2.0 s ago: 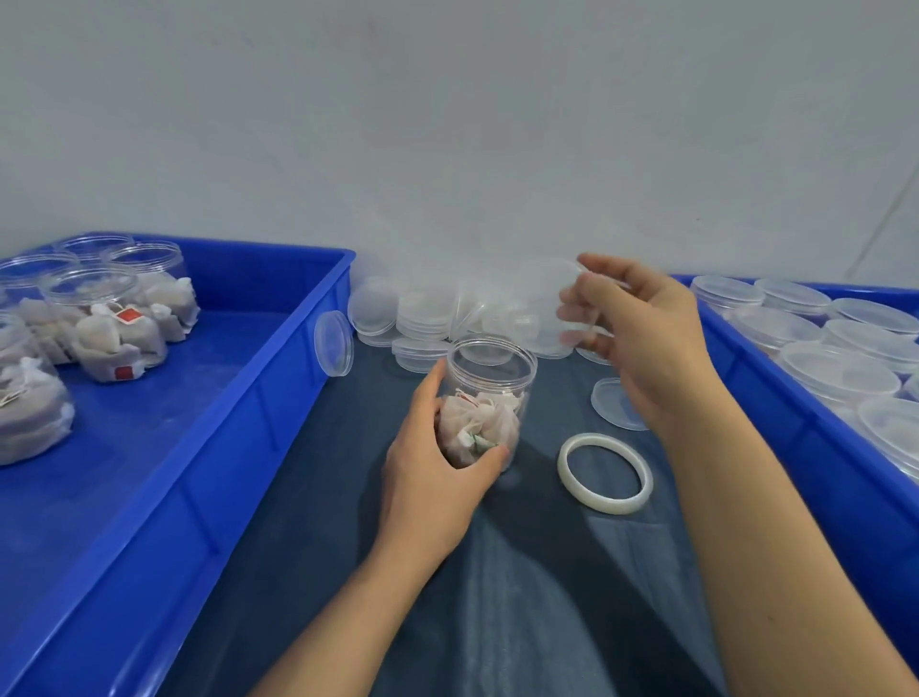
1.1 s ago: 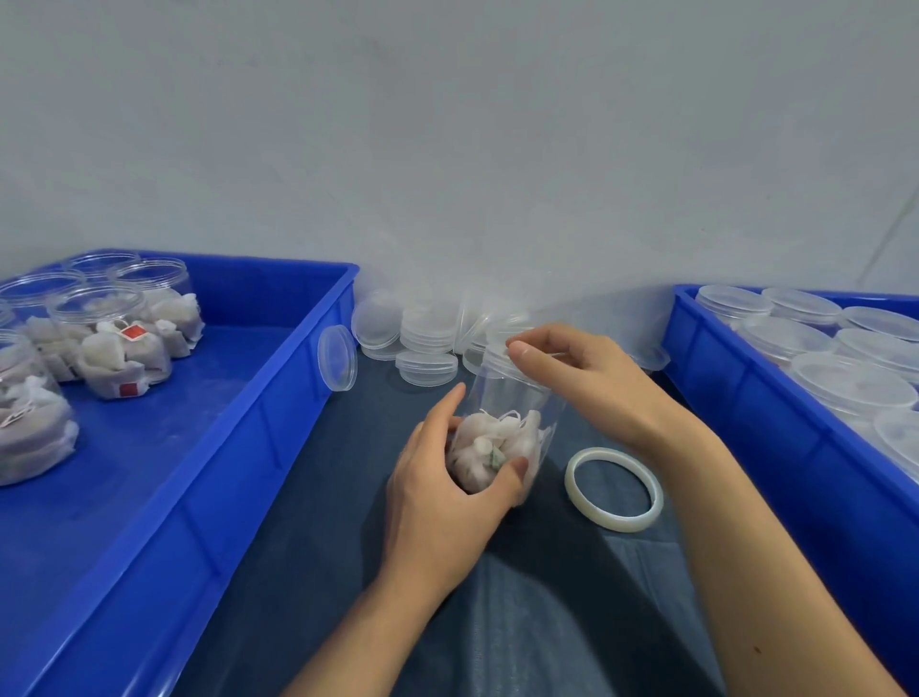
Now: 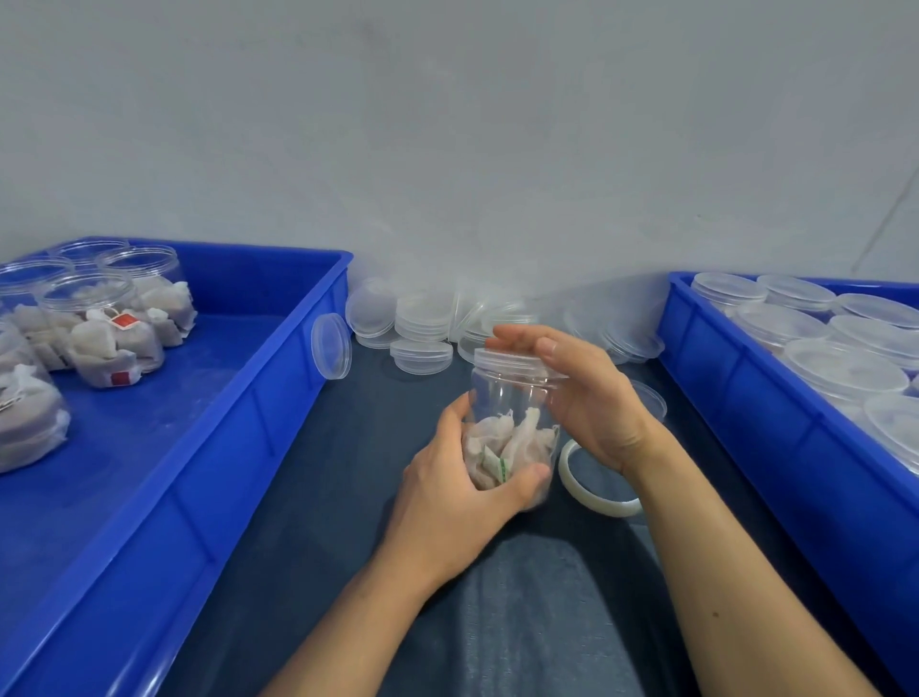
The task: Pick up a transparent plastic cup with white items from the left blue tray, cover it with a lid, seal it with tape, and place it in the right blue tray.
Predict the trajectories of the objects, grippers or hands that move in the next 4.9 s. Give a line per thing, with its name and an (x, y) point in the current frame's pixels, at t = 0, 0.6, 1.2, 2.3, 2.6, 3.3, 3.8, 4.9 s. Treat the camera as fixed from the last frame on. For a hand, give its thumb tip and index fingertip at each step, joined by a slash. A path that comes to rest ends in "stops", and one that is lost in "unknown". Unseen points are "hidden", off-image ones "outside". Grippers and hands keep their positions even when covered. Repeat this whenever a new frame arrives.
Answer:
clear plastic cup with white sachets: (511, 430) (485, 412) (494, 426) (492, 428) (503, 434) (489, 427) (508, 440) (506, 448)
clear round plastic lid: (517, 362) (490, 353) (502, 355) (499, 349) (502, 353) (486, 359) (516, 385) (506, 393)
roll of clear tape: (605, 476) (605, 476) (605, 476) (605, 476) (605, 476) (605, 476) (605, 476) (602, 401)
left hand: (541, 469)/(482, 388) (523, 448)/(461, 377) (482, 439)/(469, 394) (450, 422)/(484, 408) (504, 448)/(489, 396) (532, 457)/(476, 390) (561, 485)/(482, 413) (542, 438)/(527, 404)
right hand: (536, 348)/(498, 337) (504, 335)/(479, 336) (529, 306)/(489, 306) (501, 324)/(467, 337) (493, 338)/(462, 337) (450, 366)/(444, 346) (543, 405)/(553, 359) (580, 451)/(571, 435)

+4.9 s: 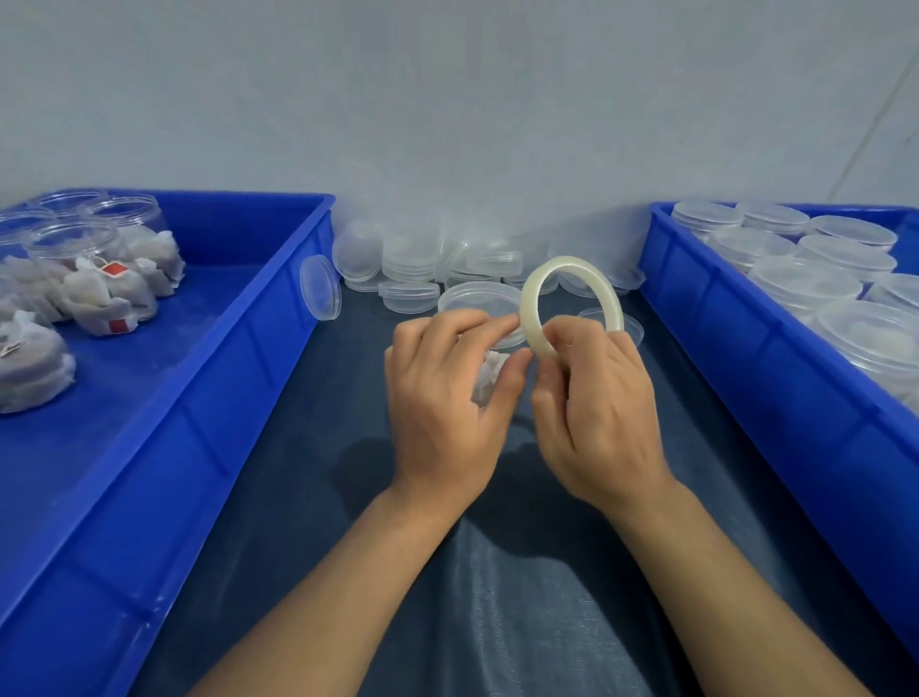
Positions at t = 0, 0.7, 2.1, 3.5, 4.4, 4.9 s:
roll of clear tape: (572, 309) (564, 319) (579, 322) (586, 334) (573, 344) (579, 339)
left hand: (518, 346)/(504, 318) (509, 343)/(505, 346) (513, 348)/(515, 355) (524, 365)/(508, 367) (485, 352)/(478, 370) (478, 350)/(472, 366)
right hand: (553, 356)/(546, 344) (551, 363)/(542, 352) (548, 350)/(560, 350) (559, 352)/(544, 343) (556, 353)/(553, 325) (552, 329)/(567, 322)

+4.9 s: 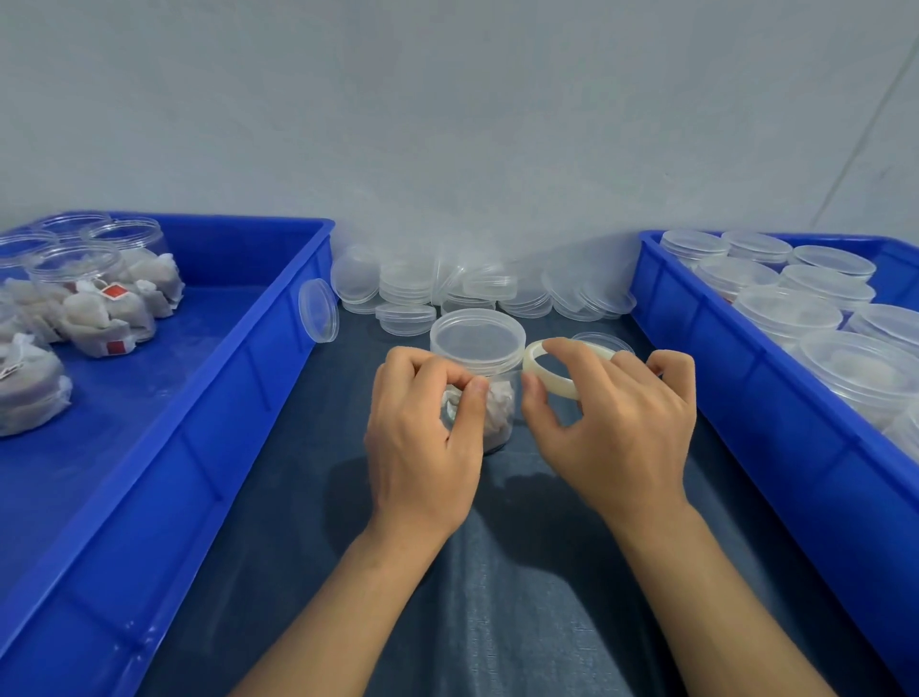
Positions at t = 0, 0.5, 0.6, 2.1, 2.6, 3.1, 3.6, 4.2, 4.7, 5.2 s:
clear plastic cup with white sachets: (480, 385) (480, 385) (480, 385) (474, 384) (471, 386) (453, 398) (451, 404) (461, 412) (465, 415) (457, 382)
clear round plastic lid: (477, 336) (477, 336) (477, 336) (477, 335) (473, 338) (451, 339) (452, 343) (465, 349) (473, 351) (481, 343)
roll of clear tape: (572, 368) (565, 373) (566, 373) (559, 376) (557, 378) (542, 382) (547, 372) (560, 376) (561, 385) (554, 398)
left hand: (474, 378)/(468, 392) (465, 376)/(457, 388) (464, 375)/(456, 387) (456, 368)/(427, 351) (491, 373)/(448, 332) (467, 361)/(429, 338) (448, 349)/(433, 341) (451, 348)/(448, 352) (446, 349)/(455, 358) (479, 371)/(446, 326)
right hand: (546, 358)/(560, 350) (535, 355)/(557, 352) (535, 354)/(556, 352) (528, 353)/(527, 337) (530, 356)/(519, 336) (521, 377)/(503, 334) (525, 369)/(528, 329) (534, 369)/(543, 339) (531, 373)/(519, 332) (518, 382)/(516, 354)

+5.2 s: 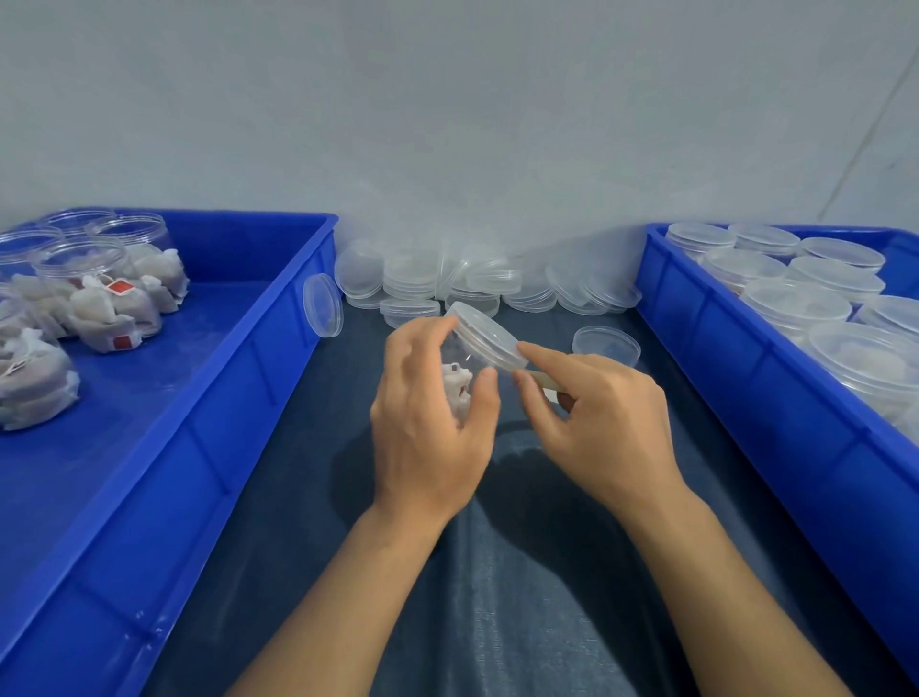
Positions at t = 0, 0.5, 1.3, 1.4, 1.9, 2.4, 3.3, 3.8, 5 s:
clear plastic cup with white sachets: (462, 374) (456, 367) (467, 374) (467, 374) (459, 371) (473, 381) (477, 387) (464, 397) (476, 396)
roll of clear tape: (560, 391) (543, 392) (563, 385) (563, 390) (572, 392) (571, 389) (573, 393) (558, 385) (583, 380)
left hand: (484, 364)/(451, 320) (489, 380)/(432, 310) (488, 367)/(444, 306) (488, 366)/(443, 308) (483, 370)/(445, 308) (493, 364)/(448, 307) (518, 369)/(464, 336) (479, 345)/(437, 342) (476, 340)/(450, 338)
right hand: (523, 375)/(521, 347) (546, 367)/(521, 330) (549, 360)/(541, 331) (559, 359)/(542, 337) (553, 354)/(550, 357) (551, 349)/(554, 343) (543, 356)/(542, 342) (539, 366)/(527, 323) (557, 367)/(558, 362)

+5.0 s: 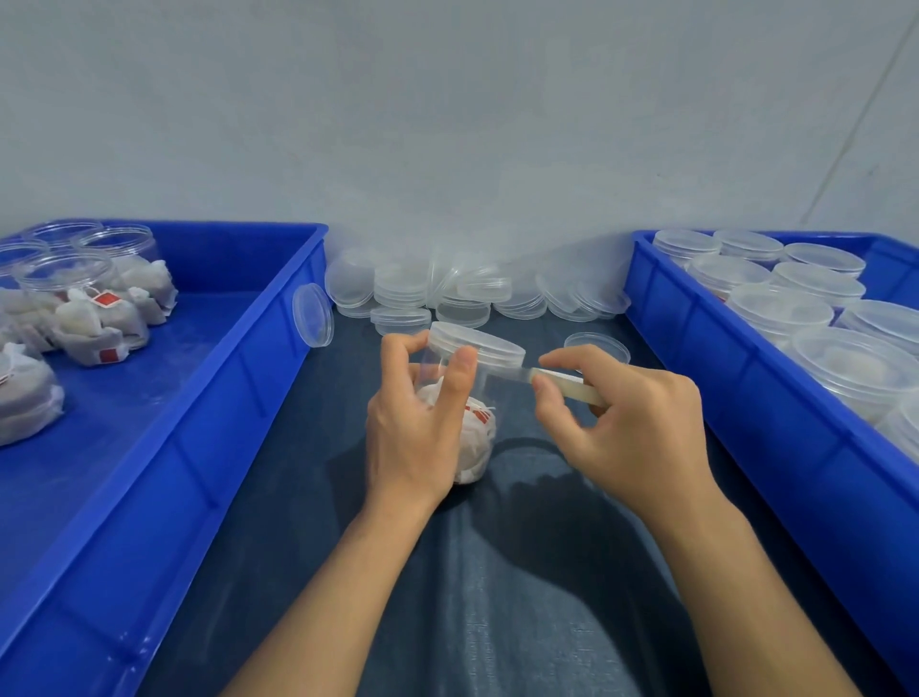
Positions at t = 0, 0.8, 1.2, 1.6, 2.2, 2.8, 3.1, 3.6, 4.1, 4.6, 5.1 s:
clear plastic cup with white sachets: (465, 405) (471, 413) (476, 425) (472, 422) (457, 413) (459, 416) (463, 420) (472, 428) (472, 417) (465, 418) (464, 420)
clear round plastic lid: (477, 345) (482, 350) (498, 360) (491, 358) (475, 354) (471, 355) (473, 357) (486, 363) (480, 351) stops
roll of clear tape: (572, 388) (566, 396) (567, 426) (561, 419) (554, 410) (560, 389) (561, 387) (557, 408) (555, 400) (565, 393) (562, 397)
left hand: (465, 349)/(439, 348) (453, 339)/(449, 356) (457, 343)/(462, 375) (450, 342)/(446, 328) (473, 346)/(445, 334) (462, 340)/(446, 339) (455, 338)/(450, 344) (473, 340)/(463, 342) (467, 351)/(459, 313) (476, 351)/(456, 332) (463, 347)/(455, 332)
right hand: (545, 376)/(547, 370) (530, 370)/(544, 357) (532, 382)/(529, 362) (523, 384)/(522, 359) (536, 388)/(526, 347) (528, 375)/(534, 350) (527, 369)/(539, 361) (531, 372)/(523, 367) (517, 366)/(517, 346) (543, 373)/(535, 355) (534, 375)/(521, 356)

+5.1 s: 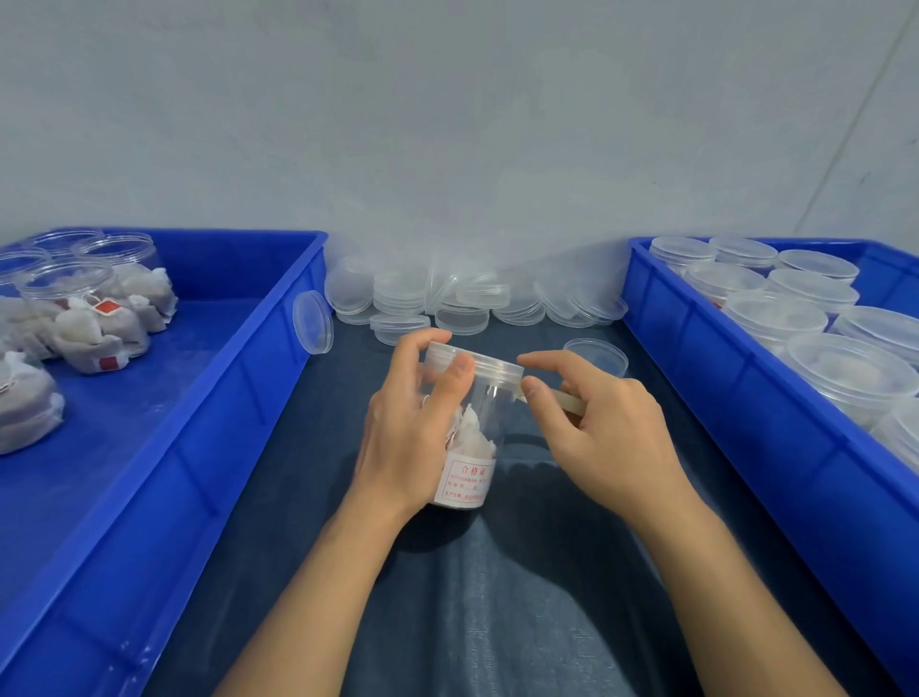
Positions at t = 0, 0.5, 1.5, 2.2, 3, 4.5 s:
left hand: (463, 354)/(455, 340) (461, 351)/(434, 341) (477, 363)/(435, 352) (469, 359)/(447, 360) (457, 353)/(450, 358) (462, 356)/(457, 360)

